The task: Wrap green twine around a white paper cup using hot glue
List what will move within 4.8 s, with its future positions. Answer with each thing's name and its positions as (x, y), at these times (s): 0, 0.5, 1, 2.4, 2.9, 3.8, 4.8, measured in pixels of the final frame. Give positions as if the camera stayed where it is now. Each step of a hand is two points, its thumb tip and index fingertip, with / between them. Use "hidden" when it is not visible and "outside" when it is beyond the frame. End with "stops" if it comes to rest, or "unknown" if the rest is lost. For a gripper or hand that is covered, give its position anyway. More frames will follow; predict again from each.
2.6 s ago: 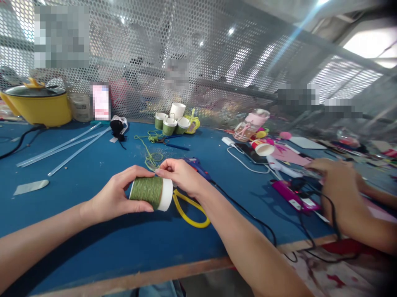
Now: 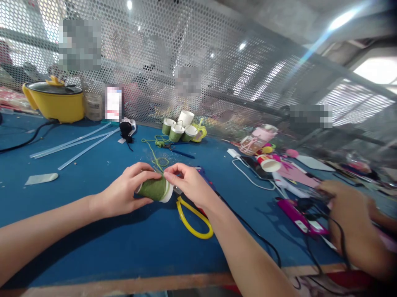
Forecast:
white paper cup wrapped in green twine: (154, 189) (156, 193) (158, 203) (149, 176) stops
green twine strand: (160, 167) (162, 165) (164, 163) (153, 155) stops
left hand: (150, 196)/(161, 177) (154, 204)/(161, 182) (155, 213)/(167, 190) (150, 186)/(153, 165) stops
right hand: (163, 173)/(165, 176) (166, 168)/(166, 165) (171, 162)/(167, 163) (192, 177)/(190, 182) (187, 184)/(189, 192) (187, 186)/(199, 200) (189, 183)/(205, 202)

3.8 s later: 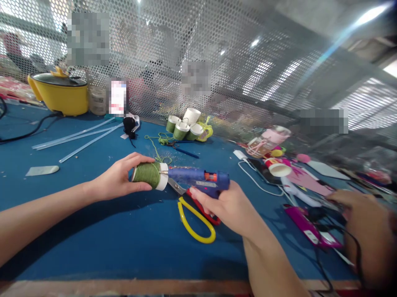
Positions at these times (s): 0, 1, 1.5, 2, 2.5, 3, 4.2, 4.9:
left hand: (151, 184)/(155, 162) (151, 185)/(155, 162) (152, 186)/(156, 163) (152, 183)/(154, 161) (151, 183)/(154, 161) (151, 183)/(154, 160) (149, 185)/(158, 167) (148, 184)/(160, 172)
right hand: (190, 187)/(202, 203) (193, 184)/(209, 206) (192, 185)/(205, 204) (193, 187)/(206, 206) (192, 188)/(210, 208) (191, 190)/(193, 196) (194, 185)/(205, 200) (195, 185)/(206, 201)

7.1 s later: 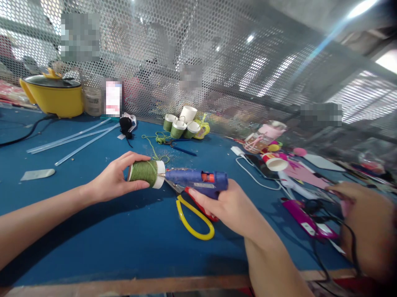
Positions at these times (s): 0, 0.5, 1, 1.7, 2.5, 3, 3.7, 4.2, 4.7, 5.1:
white paper cup wrapped in green twine: (148, 173) (148, 174) (149, 178) (151, 180) (151, 178) (155, 183) (158, 192) (159, 195) (155, 193) (155, 196)
blue hot glue gun: (198, 180) (201, 177) (200, 175) (198, 173) (199, 156) (193, 164) (204, 172) stops
green twine strand: (153, 151) (153, 151) (153, 151) (153, 151) (153, 151) (153, 151) (159, 164) (160, 166) (175, 170) (180, 168)
left hand: (148, 181)/(150, 160) (149, 184)/(151, 162) (148, 188)/(155, 166) (147, 190)/(157, 172) (145, 185)/(157, 173) (146, 189)/(160, 180) (148, 196)/(164, 190) (148, 201)/(165, 194) (153, 205)/(160, 179) unknown
right hand: (189, 189)/(189, 194) (190, 186)/(203, 203) (192, 185)/(207, 202) (190, 182)/(205, 199) (197, 161)/(200, 169) (187, 159)/(186, 169) (158, 170)/(160, 171) (152, 178)/(155, 175) (174, 160)/(180, 167) (183, 155)/(188, 163)

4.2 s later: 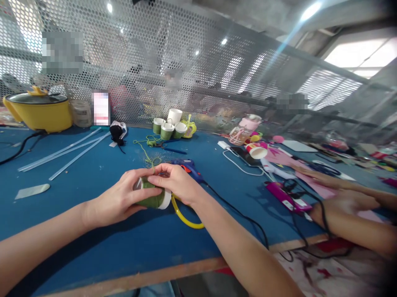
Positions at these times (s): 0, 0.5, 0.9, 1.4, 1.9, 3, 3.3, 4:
green twine strand: (151, 167) (165, 169) (169, 166) (167, 167) (163, 165) (154, 167) stops
left hand: (145, 201)/(160, 192) (150, 204)/(154, 179) unknown
right hand: (146, 178)/(149, 176) (163, 160)/(169, 166) (170, 154)/(176, 161) (165, 155)/(171, 162) (162, 158)/(168, 166) (153, 170)/(160, 176) stops

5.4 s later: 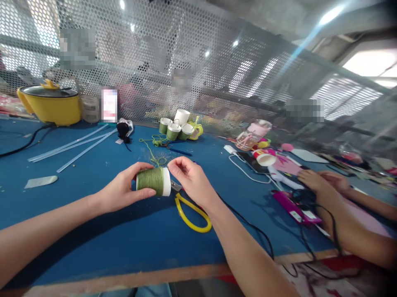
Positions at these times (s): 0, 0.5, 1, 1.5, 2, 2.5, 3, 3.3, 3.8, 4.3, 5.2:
white paper cup wrapped in green twine: (153, 181) (155, 189) (156, 194) (153, 186) (151, 180) (147, 179) stops
blue hot glue gun: (196, 169) (196, 169) (196, 169) (196, 169) (191, 166) (191, 156) (188, 171) (187, 172) (187, 176) stops
left hand: (154, 190)/(153, 169) (154, 197)/(156, 171) (154, 204)/(160, 178) (154, 195)/(158, 174) (151, 189)/(155, 168) (147, 187)/(151, 169) (144, 184)/(149, 168) stops
right hand: (167, 164)/(168, 169) (166, 165)/(158, 177) (170, 162)/(150, 171) (186, 151)/(188, 160) (195, 176)/(196, 176) (187, 169)/(188, 171) (182, 181)/(183, 188) (181, 182)/(180, 186) (181, 184)/(180, 188) (181, 189)/(182, 192) (183, 185)/(181, 189)

